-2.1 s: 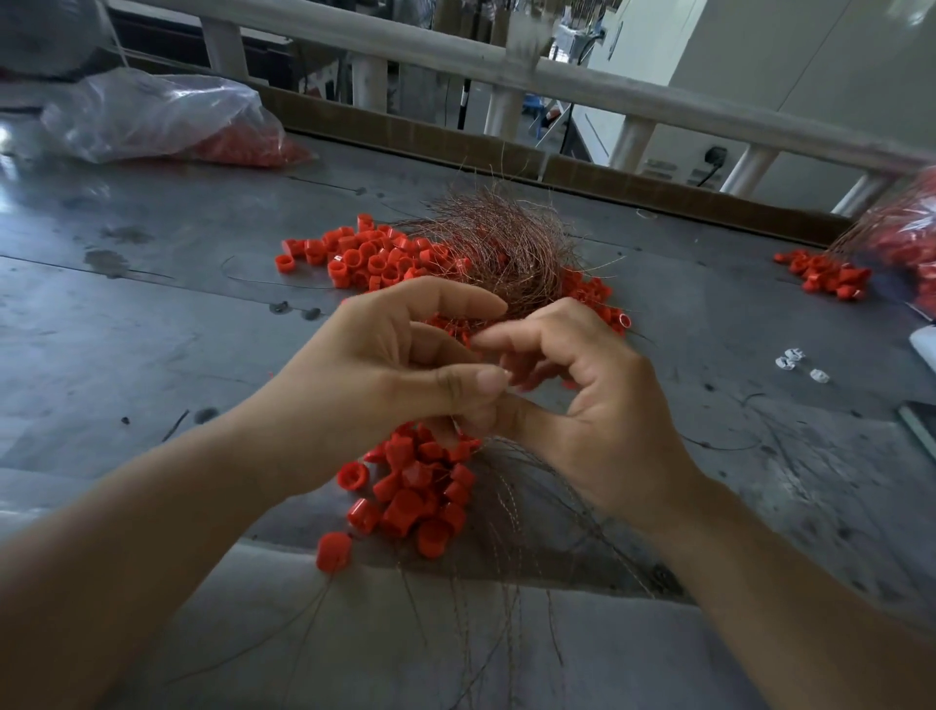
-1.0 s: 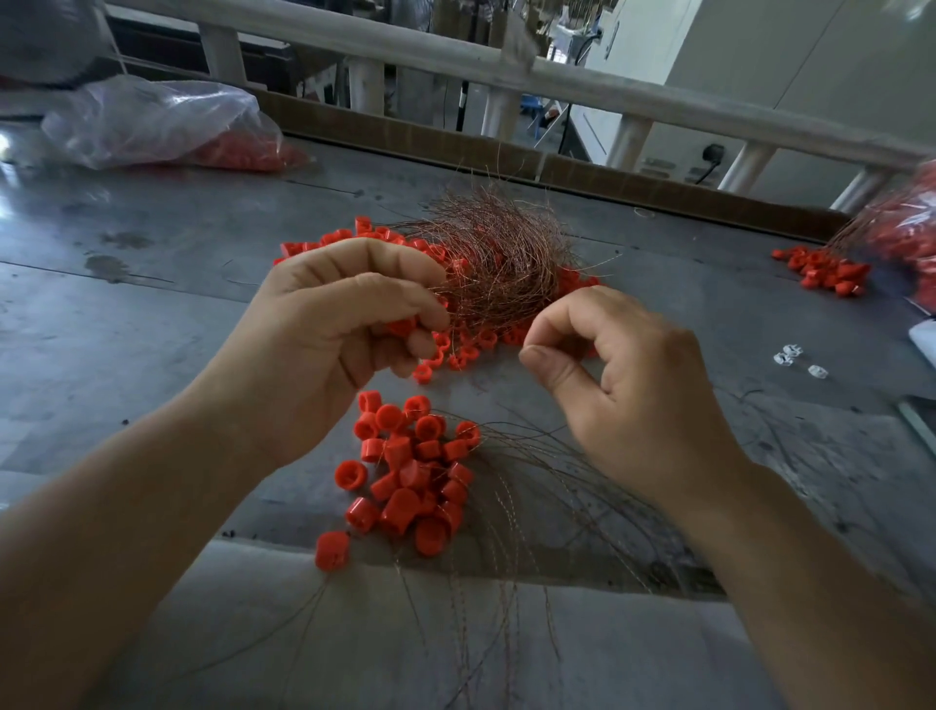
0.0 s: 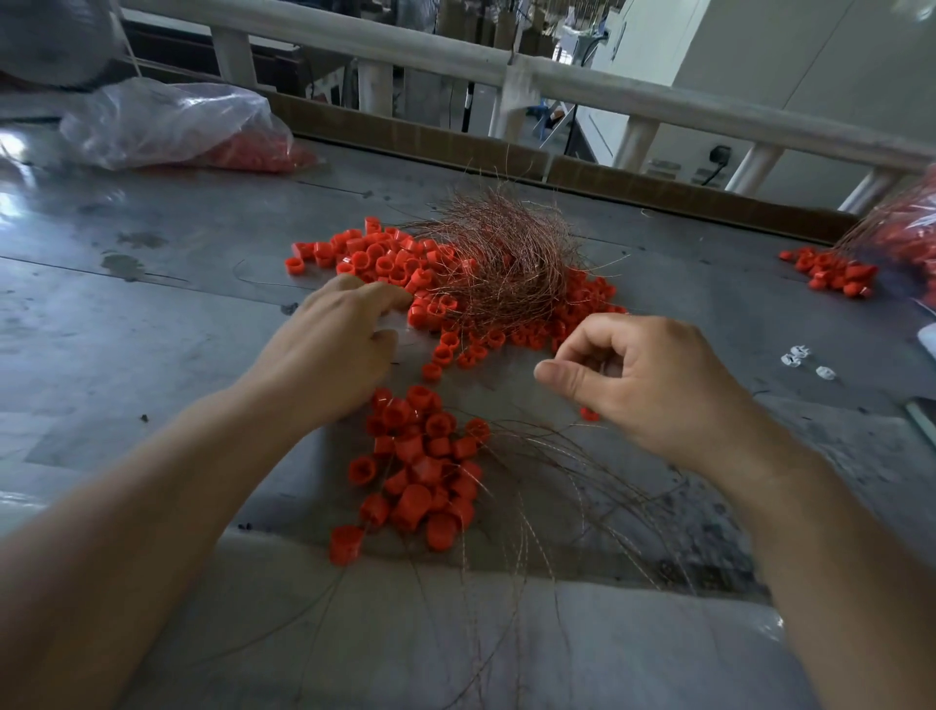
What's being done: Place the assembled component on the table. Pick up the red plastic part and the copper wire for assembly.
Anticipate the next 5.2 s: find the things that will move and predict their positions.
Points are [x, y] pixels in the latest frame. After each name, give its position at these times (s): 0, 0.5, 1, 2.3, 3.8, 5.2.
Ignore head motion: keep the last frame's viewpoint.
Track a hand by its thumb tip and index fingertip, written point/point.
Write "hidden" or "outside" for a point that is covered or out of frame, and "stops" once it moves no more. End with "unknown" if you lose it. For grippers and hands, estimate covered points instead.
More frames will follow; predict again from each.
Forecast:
red plastic cap: [418, 318] [418, 335] hidden [462, 329] hidden [494, 340]
left hand: [388, 319]/[407, 274] [407, 318]/[426, 292] [415, 298]/[431, 270] [466, 339]/[489, 318] [497, 333]/[494, 350] [499, 381]/[509, 337]
right hand: [523, 368]/[552, 380] [528, 362]/[553, 380] [544, 356]/[553, 360] [559, 326]/[563, 273] [520, 337]/[519, 328] [513, 341]/[515, 356]

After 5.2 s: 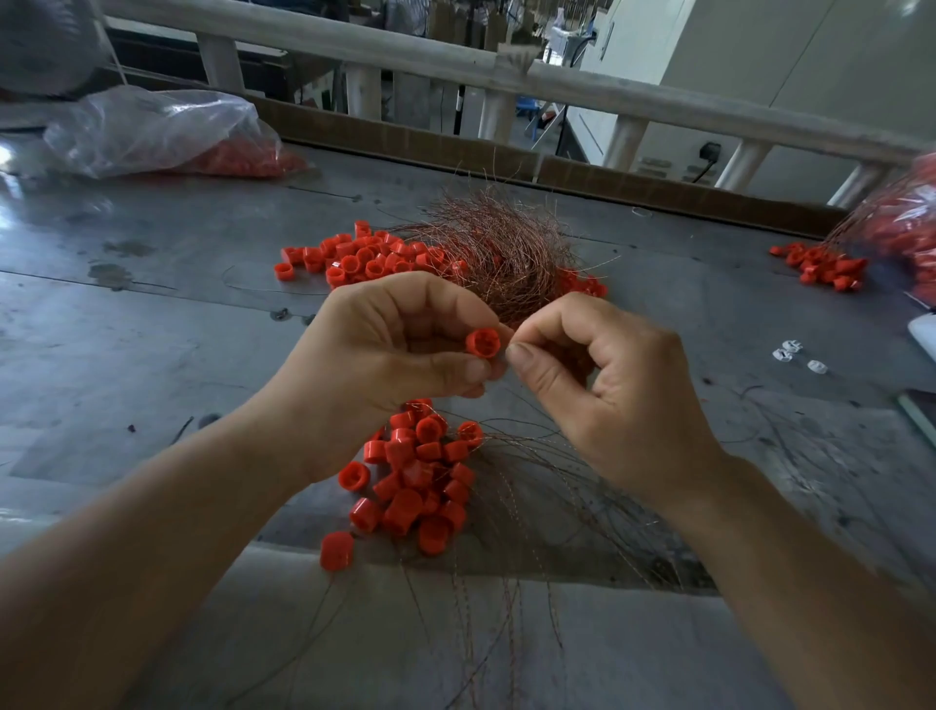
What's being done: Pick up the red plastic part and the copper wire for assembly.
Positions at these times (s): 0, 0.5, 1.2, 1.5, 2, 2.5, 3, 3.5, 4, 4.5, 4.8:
thin copper wire: [512, 340] [523, 342] [520, 343] [536, 396] [535, 410] [531, 414] [536, 413] [533, 416] [532, 413] [531, 418] hidden
small red plastic insert: hidden hidden hidden hidden hidden [552, 348] [561, 347] [573, 321] [546, 339] [526, 339] [516, 346]
left hand: [490, 384]/[499, 340] [477, 366]/[514, 323] [478, 358]/[507, 322] [474, 369]/[507, 332] [467, 360]/[503, 321] [462, 358]/[500, 323] [465, 359]/[506, 327] [471, 365]/[509, 332] [474, 366]/[513, 333] [480, 368]/[514, 336] [483, 379]/[511, 338]
right hand: [504, 343]/[507, 358] [517, 336]/[518, 355] [514, 334]/[515, 355] [496, 348]/[509, 363] [512, 335]/[516, 343] [568, 340]/[551, 321] [557, 335]/[546, 337] [552, 331]/[561, 305] [528, 374]/[546, 344] [516, 362]/[504, 325] [501, 378]/[510, 329]

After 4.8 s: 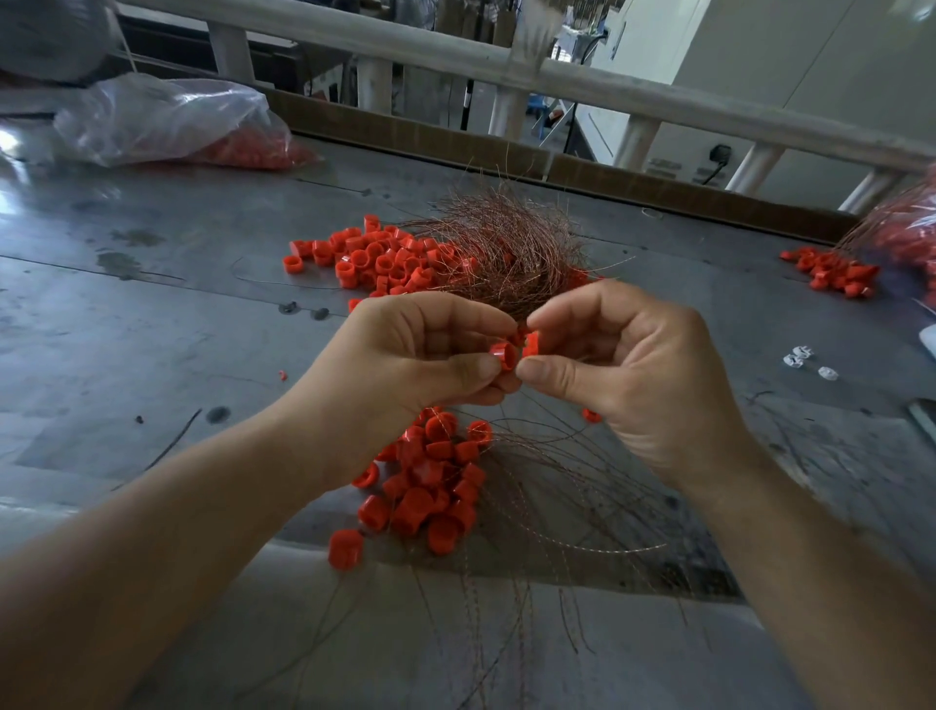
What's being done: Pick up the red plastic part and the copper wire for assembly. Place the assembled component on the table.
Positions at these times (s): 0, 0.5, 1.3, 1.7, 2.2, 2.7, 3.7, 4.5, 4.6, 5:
red plastic cap: [503, 356] [499, 361] [502, 361] [507, 367] [516, 372] [519, 377] [468, 319] [421, 378] [417, 388] hidden
thin copper wire: hidden hidden hidden [506, 509] hidden hidden [503, 400] hidden hidden hidden
small red plastic insert: [531, 344] [509, 361] hidden hidden hidden hidden hidden hidden hidden hidden
left hand: [495, 377]/[524, 336] [497, 383]/[516, 347] [497, 386]/[525, 358] [502, 392]/[537, 347] [540, 406]/[542, 319] [534, 410]/[547, 305] [475, 322]/[506, 273] [465, 405]/[482, 376] [467, 421]/[479, 401] [408, 324]/[425, 321]
right hand: [514, 376]/[524, 327] [492, 385]/[492, 343] [497, 369]/[497, 333] [500, 388]/[499, 334] [493, 379]/[491, 373] [494, 388]/[497, 378] [482, 370]/[486, 388] [510, 421]/[526, 421] [511, 431]/[527, 425] [543, 390]/[543, 396]

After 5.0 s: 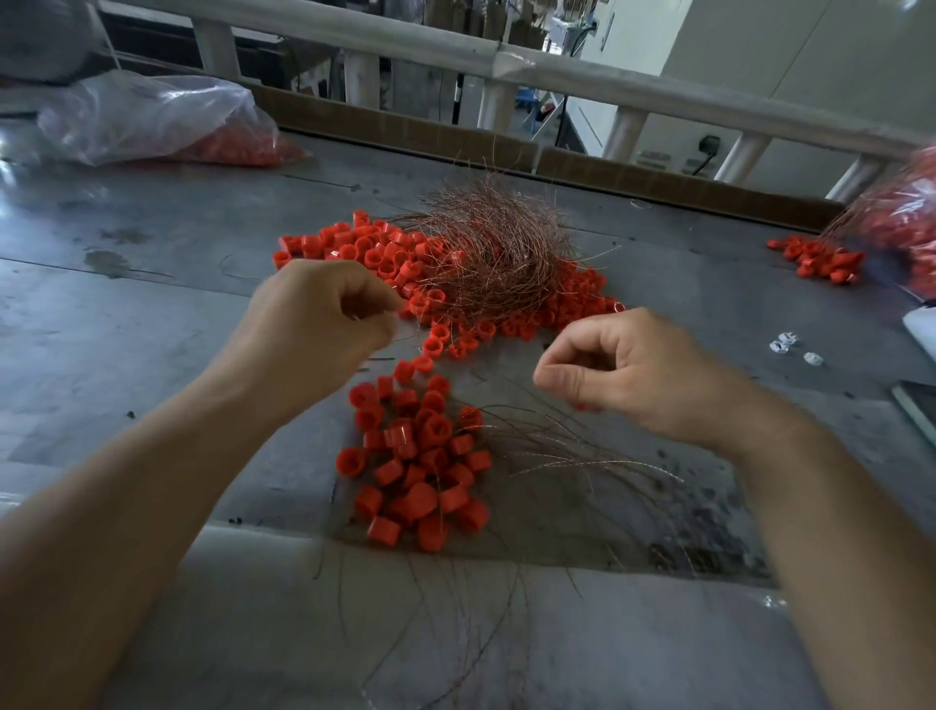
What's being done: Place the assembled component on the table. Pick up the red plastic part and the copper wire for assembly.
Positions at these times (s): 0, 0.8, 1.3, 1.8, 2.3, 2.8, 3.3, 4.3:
red plastic cap: hidden [399, 334] [382, 313] hidden hidden hidden hidden [466, 333]
thin copper wire: hidden hidden hidden hidden [490, 318] [505, 336] [502, 317] [510, 327]
left hand: [397, 317]/[414, 314] [370, 275]/[376, 254] [416, 313]/[433, 296] [424, 319]/[442, 305] [474, 353]/[492, 300] [501, 354]/[518, 333] [475, 323]/[486, 311] [476, 366]/[494, 325]
right hand: [529, 378]/[531, 384] [525, 345]/[530, 346] [514, 329]/[519, 274] [506, 340]/[515, 280] [507, 323]/[498, 313] [484, 347]/[482, 272] [523, 321]/[518, 318] [514, 323]/[513, 319]

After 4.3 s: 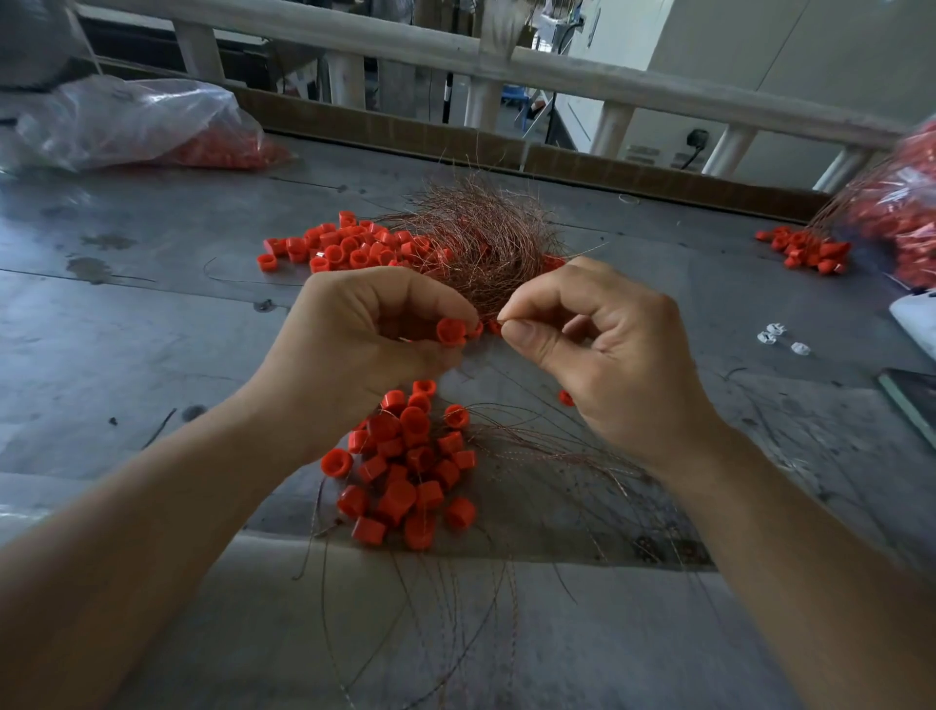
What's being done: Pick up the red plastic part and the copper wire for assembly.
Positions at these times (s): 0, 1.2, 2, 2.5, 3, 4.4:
red plastic cap: [452, 332] [471, 344] [479, 333] [470, 316] [473, 329] [468, 340]
thin copper wire: [493, 325] [491, 354] [520, 393] [513, 379] [516, 392] hidden
left hand: [461, 365]/[477, 323] [487, 378]/[519, 320] [456, 354]/[508, 297] [475, 342]/[494, 303] [474, 363]/[501, 317] [459, 362]/[492, 332]
right hand: [497, 320]/[494, 317] [479, 364]/[488, 378] [491, 347]/[497, 354] [486, 347]/[499, 351] [485, 355]/[492, 354] [522, 329]/[501, 311]

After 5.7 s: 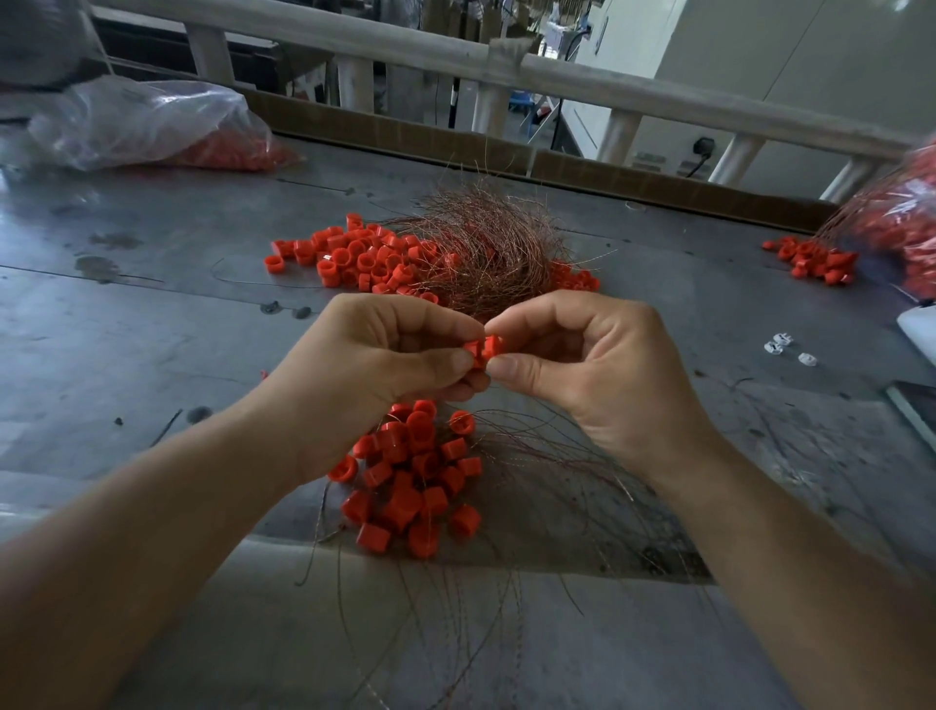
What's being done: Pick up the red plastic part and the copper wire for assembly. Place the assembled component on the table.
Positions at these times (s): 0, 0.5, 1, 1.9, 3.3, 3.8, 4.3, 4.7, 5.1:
red plastic cap: [475, 353] [476, 356] [477, 363] [482, 386] hidden hidden hidden hidden hidden
red plastic cap: hidden hidden hidden hidden hidden hidden [388, 337] [388, 335] [368, 285]
left hand: [469, 375]/[502, 344] [468, 379]/[504, 346] [472, 385]/[512, 344] [493, 422]/[507, 345] unknown
right hand: [477, 372]/[478, 332] [469, 378]/[471, 341] [468, 379]/[469, 345] [455, 400]/[440, 352] [493, 331]/[476, 313] [474, 391]/[476, 399] [474, 396]/[471, 400] [495, 362]/[496, 374] [512, 343]/[505, 315]

